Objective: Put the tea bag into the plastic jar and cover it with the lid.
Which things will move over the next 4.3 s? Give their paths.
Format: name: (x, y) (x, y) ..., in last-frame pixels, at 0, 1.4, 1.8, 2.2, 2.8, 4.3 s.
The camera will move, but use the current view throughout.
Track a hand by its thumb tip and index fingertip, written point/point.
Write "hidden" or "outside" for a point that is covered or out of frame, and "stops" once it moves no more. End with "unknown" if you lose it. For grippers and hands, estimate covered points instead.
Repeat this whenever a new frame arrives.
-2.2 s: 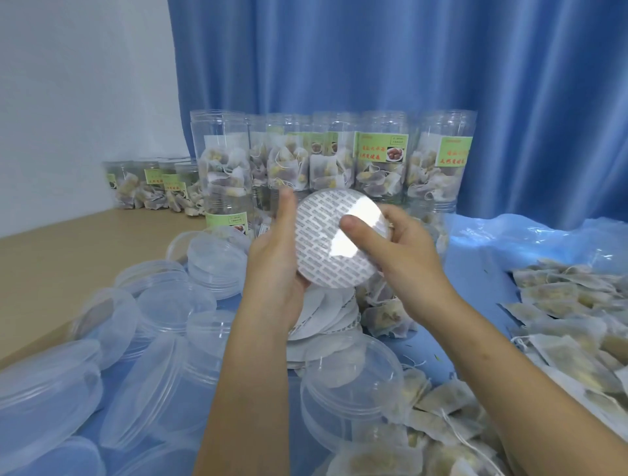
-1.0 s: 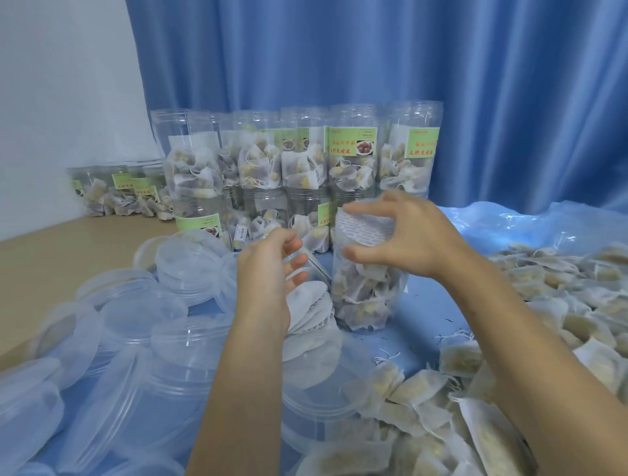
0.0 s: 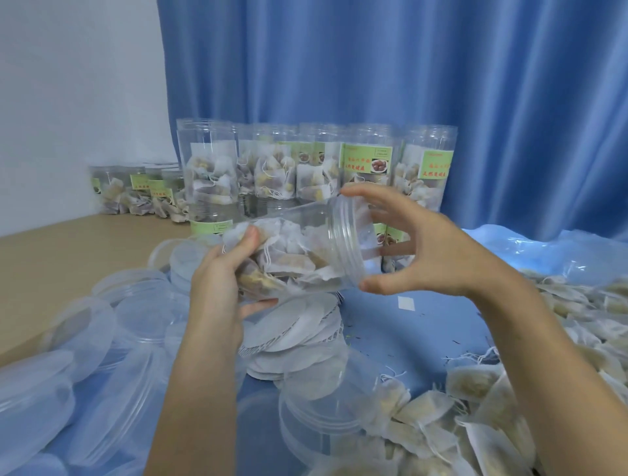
clear plastic jar of tea bags: (289, 251) (100, 196) (57, 235) (93, 229) (157, 209) (90, 197)
clear lid with printed liner: (353, 240) (155, 155) (79, 190) (109, 204) (165, 189) (85, 172)
left hand: (262, 227)/(248, 236) (154, 229)/(92, 147) (70, 231)/(66, 203) (103, 207)/(89, 201) (156, 196)/(149, 189) (66, 221)/(37, 223)
right hand: (358, 285)/(340, 198) (55, 202)/(132, 126) outside/(64, 184) (103, 184)/(117, 192) (174, 196)/(173, 188) (69, 206)/(72, 204)

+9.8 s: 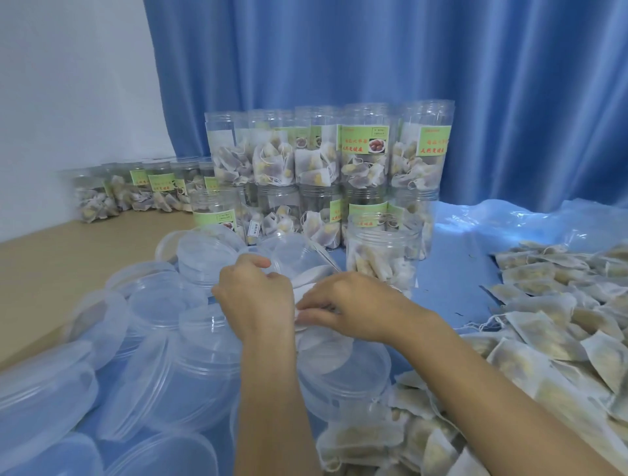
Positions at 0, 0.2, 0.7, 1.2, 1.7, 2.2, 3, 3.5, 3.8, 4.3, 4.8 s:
clear plastic jar of tea bags: (383, 257) (383, 257) (383, 257) (383, 257) (383, 257) (383, 257) (382, 277) (384, 222) (330, 230) (316, 248) (337, 234)
clear plastic lid: (208, 329) (208, 329) (232, 257) (295, 219) (300, 207) (322, 217) (380, 225) (434, 183) (392, 211) (381, 238) (388, 202)
round printed seal liner: hidden (299, 303) (289, 320) (305, 221) (299, 212) (320, 222) (377, 228) (427, 187) (389, 214) (381, 240) (391, 201)
left hand: (259, 279)/(261, 261) (253, 310)/(244, 302) (247, 251)/(219, 241) (318, 228)/(305, 195) (315, 221)/(280, 182) (324, 213)/(330, 210) (309, 235)/(311, 235) (325, 220)/(326, 226) (286, 210)/(306, 217) (275, 227)/(288, 235) (277, 210)/(315, 227)
right hand: (294, 311)/(295, 308) (299, 300)/(292, 298) (291, 304)/(304, 308) (331, 220)/(321, 215) (324, 217)/(316, 197) (292, 241)/(299, 174) (352, 252)/(349, 205) (403, 203)/(427, 127) (387, 239)/(390, 155) (366, 285)/(371, 176) (374, 259)/(389, 182)

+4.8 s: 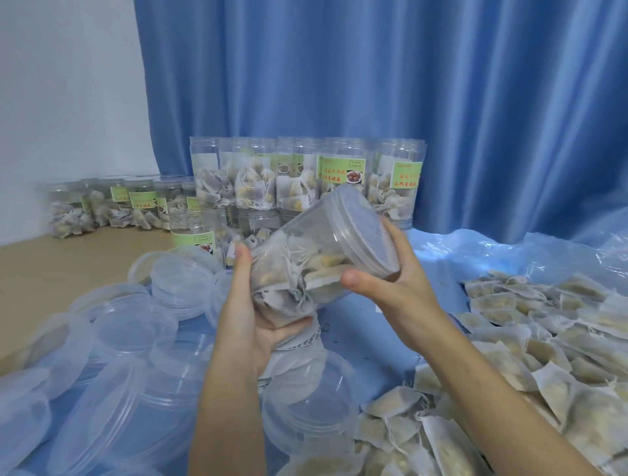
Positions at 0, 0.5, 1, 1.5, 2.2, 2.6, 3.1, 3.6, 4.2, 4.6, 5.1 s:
clear plastic jar of tea bags: (312, 260) (308, 223) (76, 241) (23, 328) (96, 210) stops
clear jar with green label: (196, 234) (196, 234) (196, 234) (196, 234) (196, 234) (195, 234) (194, 235) (190, 200) (351, 254) (362, 306) (349, 302)
clear plastic lid: (363, 231) (337, 206) (100, 177) (32, 258) (91, 184) stops
round printed seal liner: (368, 229) (340, 203) (101, 172) (32, 252) (91, 182) stops
left hand: (250, 239)/(288, 255) (326, 282)/(296, 195) outside outside (7, 279)/(29, 244) (135, 240)/(131, 222) (178, 229)/(166, 218) (179, 211)/(178, 182) (348, 264)/(342, 230) (360, 316)/(361, 283) (340, 274)/(332, 259)
right hand: (338, 291)/(357, 216) (302, 268)/(341, 189) outside outside (24, 259)/(31, 227) (130, 218)/(128, 200) (197, 225)/(202, 203) (194, 190)/(193, 178) (365, 238)/(369, 214) (378, 293)/(379, 261) (416, 388)/(405, 365)

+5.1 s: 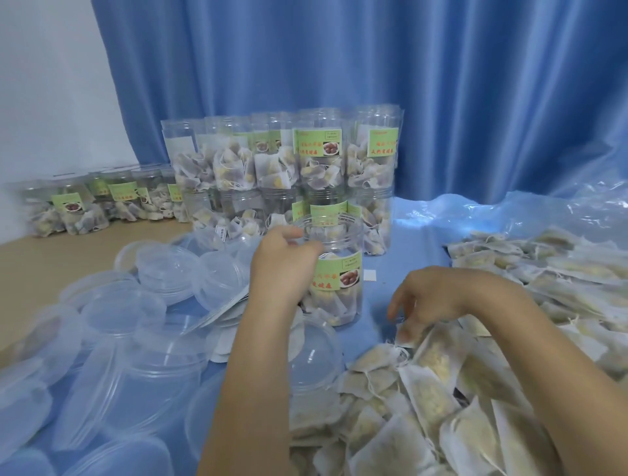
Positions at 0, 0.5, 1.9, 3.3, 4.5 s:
white tea bag: (408, 334) (341, 224) hidden hidden hidden
clear plastic lid: hidden hidden (149, 324) (233, 228) (327, 229)
round printed seal liner: hidden hidden (241, 320) (242, 241) (326, 225)
left hand: (316, 243)/(308, 229) (266, 236)/(271, 224) (178, 308)/(157, 288) (204, 224)/(217, 218) (279, 252)/(277, 243)
right hand: (396, 344)/(387, 325) (343, 215)/(347, 200) (235, 304)/(228, 287) (272, 225)/(282, 236) (310, 266)/(304, 214)

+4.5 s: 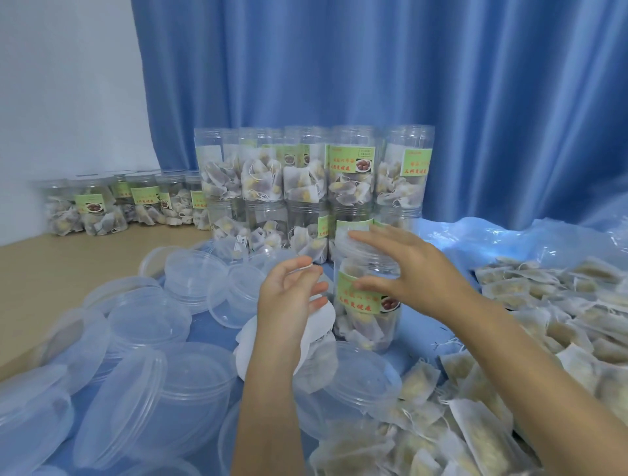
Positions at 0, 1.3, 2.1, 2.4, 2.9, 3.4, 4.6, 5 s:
clear jar with green label: (367, 296) (290, 271) (293, 258) (298, 243) (226, 229) outside (140, 200) (140, 200)
clear plastic lid: (369, 247) (352, 259) (355, 243) (353, 227) (280, 230) outside (135, 177) (135, 177)
round printed seal liner: (369, 243) (356, 259) (359, 243) (359, 226) (285, 229) outside (135, 175) (135, 175)
left hand: (318, 268)/(316, 259) (244, 261)/(270, 260) (242, 254)/(271, 253) (251, 240)/(235, 223) (256, 289)/(203, 169) outside (98, 243)/(114, 206) (294, 200)/(305, 182)
right hand: (351, 284)/(345, 230) (355, 314)/(343, 214) (353, 273)/(359, 188) (329, 275)/(372, 178) (221, 309)/(314, 154) outside (86, 216)/(75, 195) (284, 179)/(282, 161)

